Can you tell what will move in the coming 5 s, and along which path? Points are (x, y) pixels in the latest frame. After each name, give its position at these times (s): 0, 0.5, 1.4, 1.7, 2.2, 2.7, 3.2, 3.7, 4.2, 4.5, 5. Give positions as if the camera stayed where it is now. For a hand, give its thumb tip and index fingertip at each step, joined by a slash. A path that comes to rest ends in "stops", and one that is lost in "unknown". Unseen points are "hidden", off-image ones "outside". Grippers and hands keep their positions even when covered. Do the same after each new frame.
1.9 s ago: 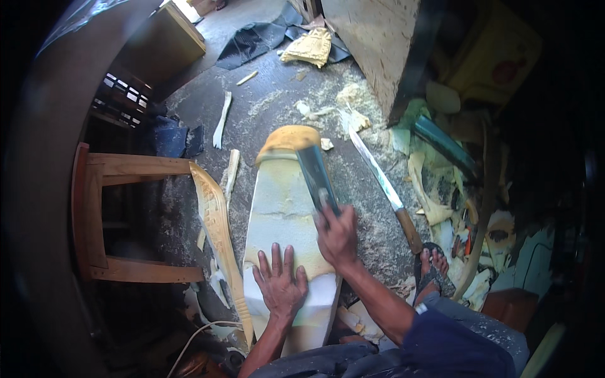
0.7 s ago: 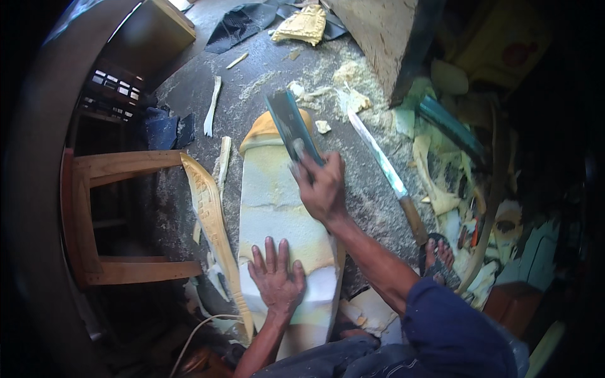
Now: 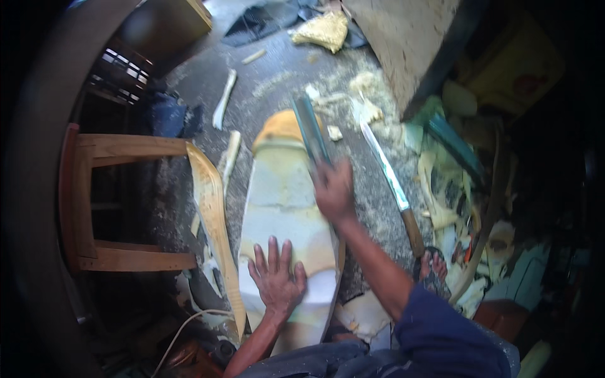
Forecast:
flat blue-green metal rasp: (311, 132) (327, 137) (325, 177) (317, 173) (304, 120) (319, 178) (287, 108) (318, 179) (290, 109) (315, 142) (317, 162)
right hand: (325, 193)/(328, 178) (323, 172)/(323, 165) (319, 194)/(319, 178) (312, 195)/(314, 175) (313, 183)/(316, 166) (317, 205)/(319, 188) (304, 172)/(305, 158) (311, 195)/(312, 182) (302, 174)/(304, 155) (314, 190)/(316, 172) (323, 204)/(324, 185)

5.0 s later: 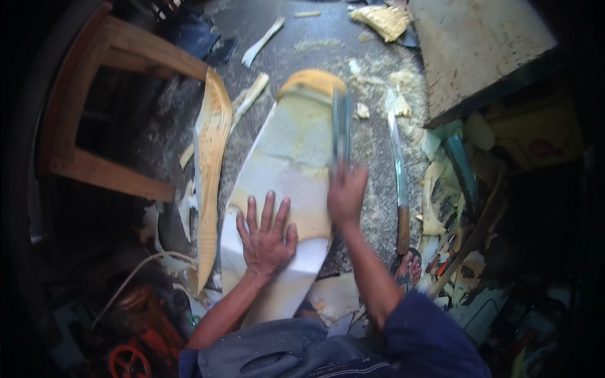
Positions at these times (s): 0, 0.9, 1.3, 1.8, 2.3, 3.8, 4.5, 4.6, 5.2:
white and yellow foam seat cushion: (286, 194) (280, 169) (276, 164) (277, 160) (278, 160) (274, 154) (275, 161) stops
flat blue-green metal rasp: (341, 130) (334, 125) (330, 131) (331, 176) (317, 106) (292, 52) (294, 50) (316, 88) (303, 66)
left hand: (291, 228)/(287, 200) (284, 190)/(275, 159) (287, 177)/(274, 147) (292, 176)/(274, 146) (289, 177)/(271, 146) (291, 178)/(272, 148) (300, 180)/(281, 149) (299, 177)/(280, 146) (299, 175)/(280, 146)
right hand: (334, 172)/(339, 154) (325, 184)/(328, 170) (325, 186)/(328, 179) (322, 194)/(325, 180) (319, 162)/(323, 152) (296, 84)/(298, 76) (301, 79)/(302, 73) (310, 89)/(310, 83) (317, 101)/(318, 99)

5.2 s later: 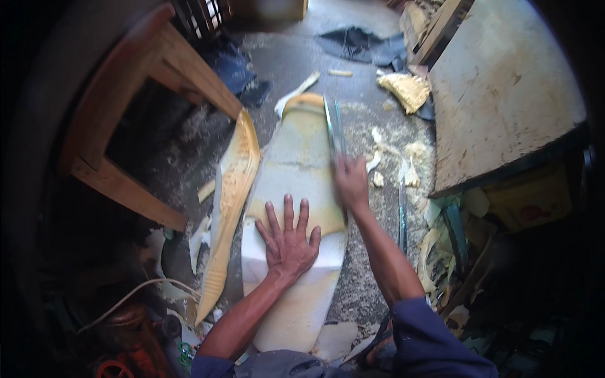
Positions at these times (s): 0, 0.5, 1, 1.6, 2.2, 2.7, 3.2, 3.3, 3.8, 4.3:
white and yellow foam seat cushion: (297, 217) (282, 244) (292, 233) (289, 231) (290, 228) (290, 227) (289, 226) (289, 226) (291, 227) hidden
flat blue-green metal rasp: (335, 130) (354, 167) (350, 166) (329, 164) (326, 160) (336, 161) (338, 149) (320, 153) (335, 151) (342, 157)
left hand: (315, 231)/(302, 202) (285, 270)/(283, 239) (294, 267)/(297, 239) (295, 263)/(296, 236) (297, 261)/(299, 233) unknown
right hand: (343, 167)/(342, 163) (349, 190)/(352, 179) (332, 200)/(336, 187) (327, 197)/(332, 183) (326, 197)/(331, 183) (326, 194)/(332, 180) (327, 185)/(329, 174) (323, 184)/(324, 173) (328, 185)/(330, 171) (325, 190)/(328, 178)

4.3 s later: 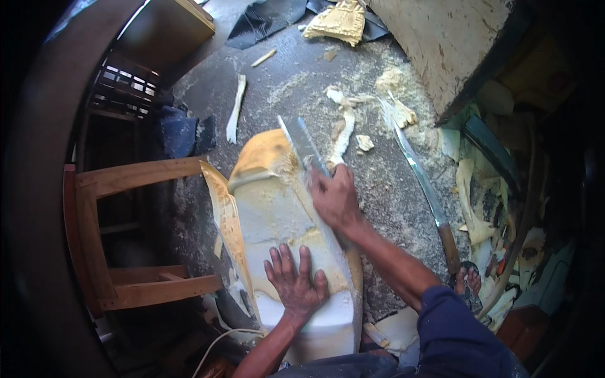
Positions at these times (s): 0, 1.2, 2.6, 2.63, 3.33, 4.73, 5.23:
flat blue-green metal rasp: (303, 149) (290, 156) (273, 144) (274, 155) (306, 156) (297, 145) (309, 171)
right hand: (306, 196)/(303, 180) (303, 195)/(297, 181) (312, 198)/(307, 183) (311, 202)/(305, 188) (312, 193)/(310, 180) (309, 184)/(305, 174) (313, 195)/(309, 184)

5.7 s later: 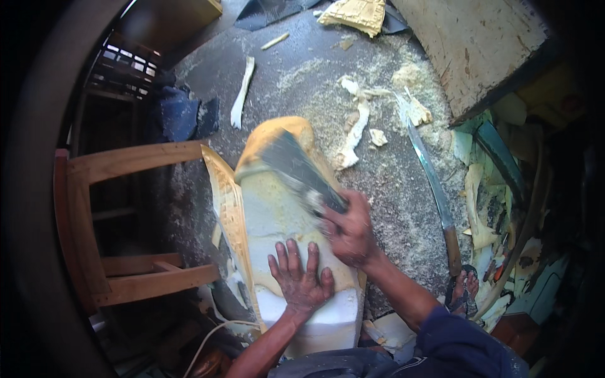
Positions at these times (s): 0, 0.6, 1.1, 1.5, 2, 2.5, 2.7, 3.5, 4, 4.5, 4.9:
white and yellow foam seat cushion: (301, 242) (300, 241) (301, 241) (299, 240) (300, 242) (300, 242) (298, 243) (318, 273) (315, 261) stops
flat blue-green metal rasp: (301, 172) (318, 165) (301, 166) (308, 134) (323, 155) (310, 167) (286, 166) (490, 202) (493, 220) stops
long knife with wooden handle: (441, 197) (441, 197) (441, 197) (441, 197) (441, 197) (441, 197) (441, 197) (441, 197) (392, 194) (334, 213) (332, 204)
left hand: (325, 269)/(312, 243) (326, 271)/(313, 245) (325, 269)/(312, 243) (326, 268)/(312, 242) (325, 269)/(311, 243) (323, 269)/(309, 243) (320, 267)/(305, 242) (320, 244)/(319, 217) (287, 184)/(271, 153) (288, 192)/(275, 160) (291, 193)/(277, 160)
right hand: (319, 192)/(313, 179) (323, 194)/(318, 181) (317, 195)/(313, 178) (318, 183)/(316, 167) (322, 182)/(325, 172) (318, 190)/(313, 176) (319, 212)/(314, 196) (477, 218)/(500, 206) (390, 260)/(402, 243) (349, 264)/(354, 237) (352, 266)/(355, 240)

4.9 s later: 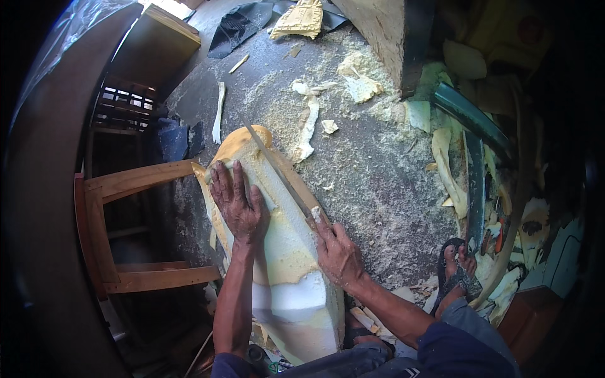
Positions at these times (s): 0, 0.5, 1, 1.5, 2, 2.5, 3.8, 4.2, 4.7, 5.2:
white and yellow foam seat cushion: (284, 248) (287, 247) (288, 246) (281, 225) (281, 226) (282, 232) (284, 256) (297, 252) (333, 248) (304, 284)
long knife with wooden handle: (293, 193) (301, 206) (287, 178) (297, 194) (283, 164) (317, 200) (370, 151) (381, 117) (349, 71) (394, 191)
left hand: (253, 187)/(236, 161) (256, 189)/(240, 163) (258, 196)/(240, 172) (253, 199)/(237, 177) (254, 199)/(238, 177) (252, 196)/(240, 175) (272, 147)/(262, 149) (299, 117)/(285, 136) (352, 157)/(341, 158) (362, 222)/(353, 198)
right hand: (325, 250)/(322, 224) (320, 239)/(317, 216) (319, 229)/(316, 206) (320, 229)/(318, 203) (315, 211)/(311, 187) (342, 237)/(340, 215) (394, 225)/(393, 207) (405, 195)/(404, 174) (470, 139)/(450, 94) (441, 223)/(433, 200)

